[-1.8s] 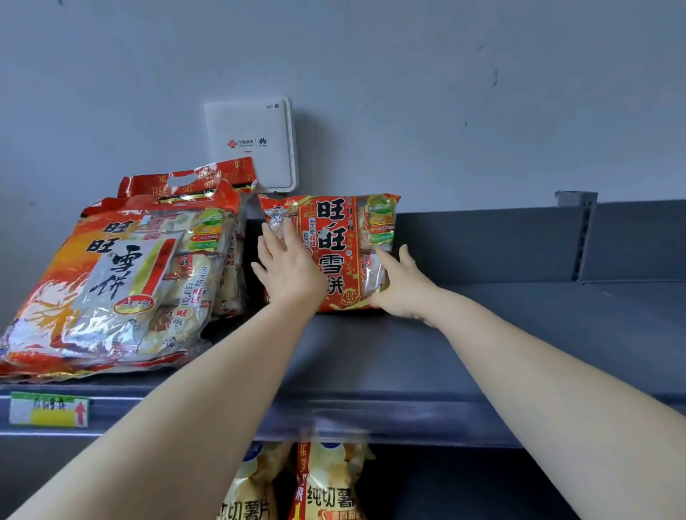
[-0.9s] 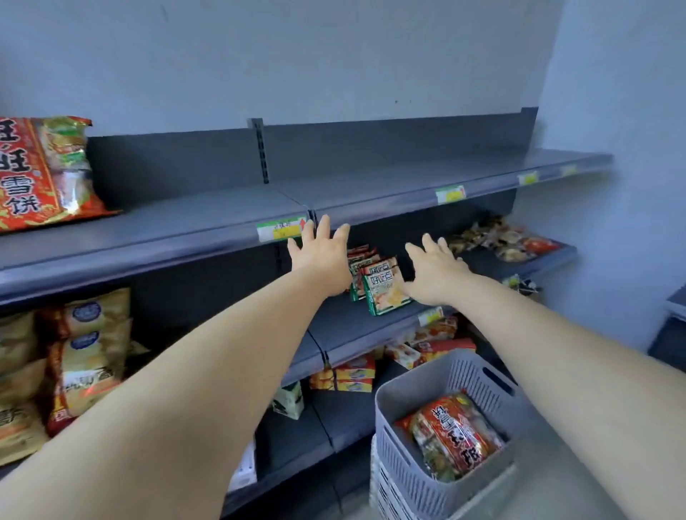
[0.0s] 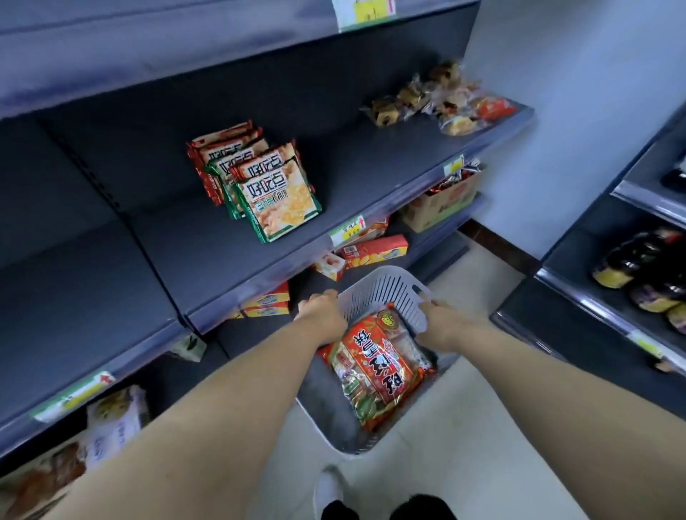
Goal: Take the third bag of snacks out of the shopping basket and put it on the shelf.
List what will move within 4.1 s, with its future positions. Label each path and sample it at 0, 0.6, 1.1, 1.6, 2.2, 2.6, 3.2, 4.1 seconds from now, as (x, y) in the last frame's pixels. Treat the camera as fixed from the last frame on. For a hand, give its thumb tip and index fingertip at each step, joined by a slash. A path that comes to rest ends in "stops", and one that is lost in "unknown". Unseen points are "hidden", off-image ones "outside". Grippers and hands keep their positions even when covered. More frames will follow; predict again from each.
red bag of rice crackers: (377, 365) (377, 358) (375, 361) (374, 345) (364, 316) (342, 317) (318, 320) outside
left hand: (338, 318)/(330, 294) (351, 361)/(338, 347) (372, 381)/(354, 372) (356, 352)/(348, 343) (351, 322)/(319, 272) (330, 338)/(289, 311) (310, 425)/(287, 411) unknown
right hand: (415, 332)/(417, 319) (421, 350)/(423, 352) (415, 353)/(413, 343) (399, 314)/(394, 319) (369, 286)/(358, 292) (340, 280)/(313, 258) (399, 369)/(406, 346) outside

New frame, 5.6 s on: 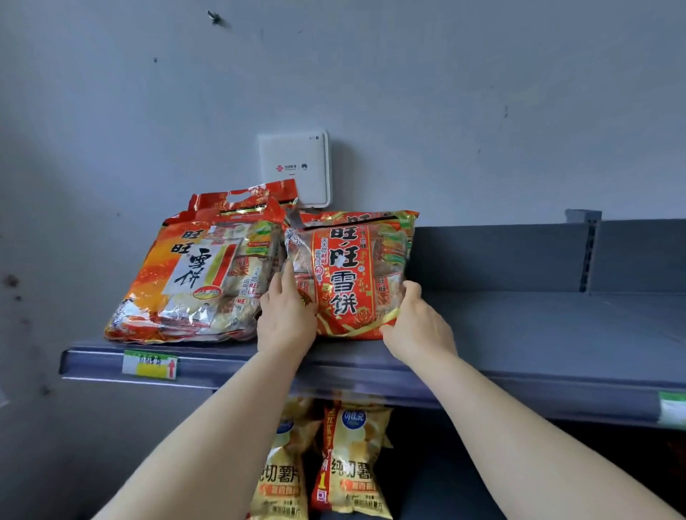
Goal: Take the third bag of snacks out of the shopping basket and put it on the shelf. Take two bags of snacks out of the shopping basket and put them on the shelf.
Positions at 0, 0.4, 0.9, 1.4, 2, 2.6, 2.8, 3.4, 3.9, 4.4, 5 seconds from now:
red bag of rice crackers: (348, 274) (361, 266) (368, 272) (368, 272) hidden hidden hidden hidden hidden hidden hidden
left hand: (312, 299)/(286, 258) (328, 294)/(325, 267) (554, 456)/(596, 409) outside unknown
right hand: (380, 320)/(403, 286) (381, 337)/(396, 296) outside/(665, 478) unknown

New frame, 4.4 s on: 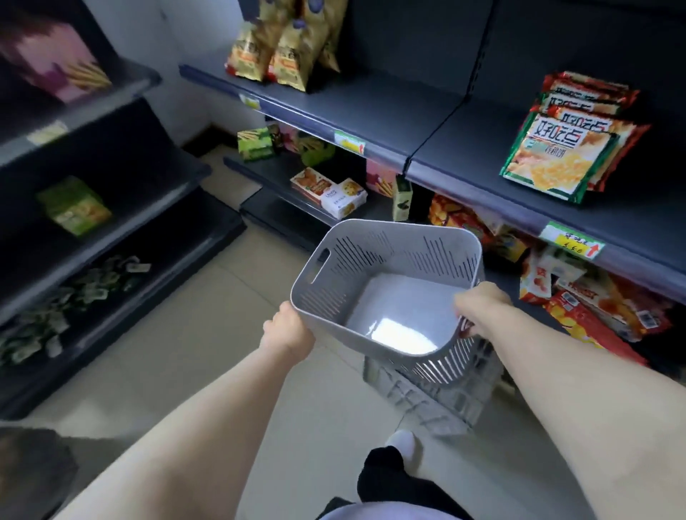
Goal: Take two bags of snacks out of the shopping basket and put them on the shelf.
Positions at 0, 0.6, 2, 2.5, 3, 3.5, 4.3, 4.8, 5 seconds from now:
gray slotted plastic basket: (388, 300) (179, 410) outside outside stops
left hand: (299, 328)/(290, 316) (104, 504)/outside outside outside outside outside outside outside outside
right hand: (460, 311)/(460, 304) (209, 420)/(210, 414) outside outside/(19, 515) outside/(7, 456) outside outside outside outside

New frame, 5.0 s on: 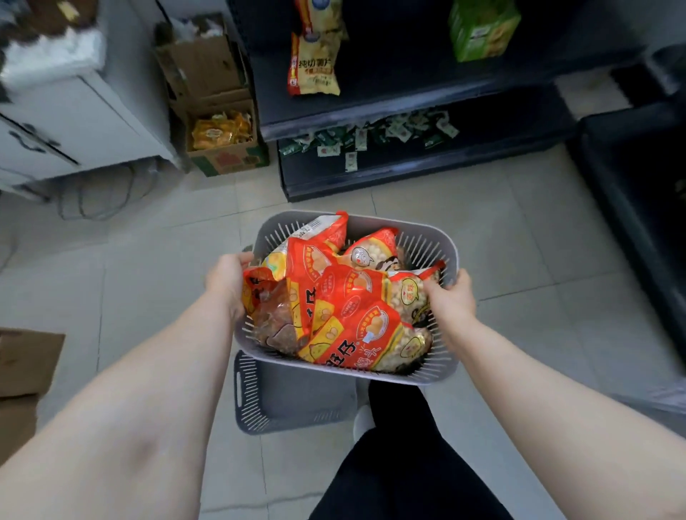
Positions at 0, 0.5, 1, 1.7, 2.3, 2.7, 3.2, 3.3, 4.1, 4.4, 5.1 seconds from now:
gray slotted plastic basket: (347, 298) (552, 385) outside outside outside outside stops
red pouch of mini bun biscuits: (364, 336) (546, 433) outside outside outside outside outside outside outside outside outside
red pouch of mini bun biscuits: (373, 289) (626, 402) outside outside outside outside outside outside outside outside outside
red pouch of mini bun biscuits: (332, 257) (605, 346) outside outside outside outside stops
red pouch of mini bun biscuits: (311, 234) (597, 296) outside outside outside outside stops
left hand: (253, 261)/(260, 263) (513, 267)/(490, 271) outside outside outside outside outside outside outside outside outside
right hand: (424, 276)/(445, 269) outside outside outside outside outside outside outside outside outside outside

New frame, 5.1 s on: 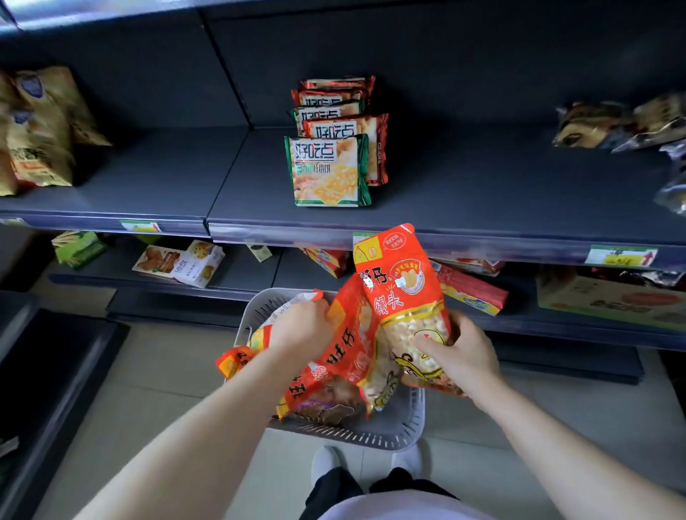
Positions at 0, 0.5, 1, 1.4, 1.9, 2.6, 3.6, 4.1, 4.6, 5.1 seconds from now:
red pouch of mini bun biscuits: (409, 309) (359, 319) (377, 322) (413, 318) (430, 390) hidden hidden hidden outside outside
red pouch of mini bun biscuits: (354, 343) (282, 288) (298, 296) (304, 303) (304, 344) outside hidden outside outside outside
left hand: (333, 305)/(323, 316) (248, 307)/(224, 298) (319, 317)/(317, 328) (313, 324)/(299, 332) (312, 373)/(300, 359) outside outside outside outside outside
right hand: (415, 339)/(428, 322) (347, 336)/(367, 327) (385, 344)/(397, 331) (409, 342)/(421, 333) (430, 436)/(447, 416) unknown

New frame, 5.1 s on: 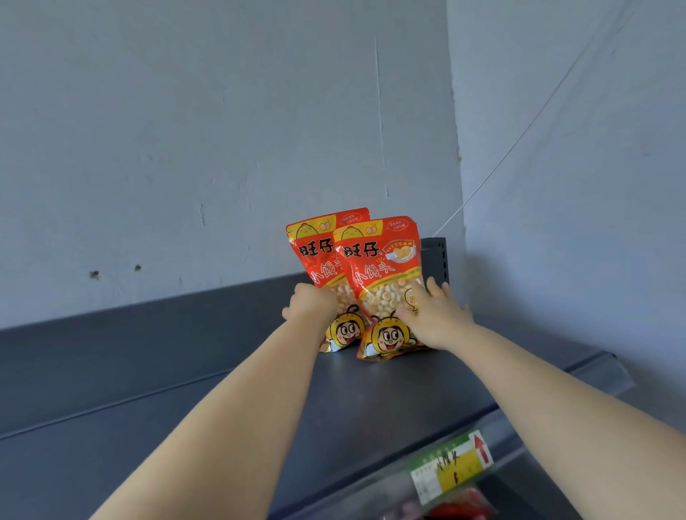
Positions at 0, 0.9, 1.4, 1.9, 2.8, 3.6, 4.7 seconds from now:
red pouch of mini bun biscuits: (383, 287) (424, 345) (424, 345) hidden hidden hidden hidden
red pouch of mini bun biscuits: (327, 273) (326, 321) (326, 321) hidden hidden hidden hidden
left hand: (328, 305)/(315, 302) outside unknown
right hand: (395, 305)/(413, 275) outside unknown

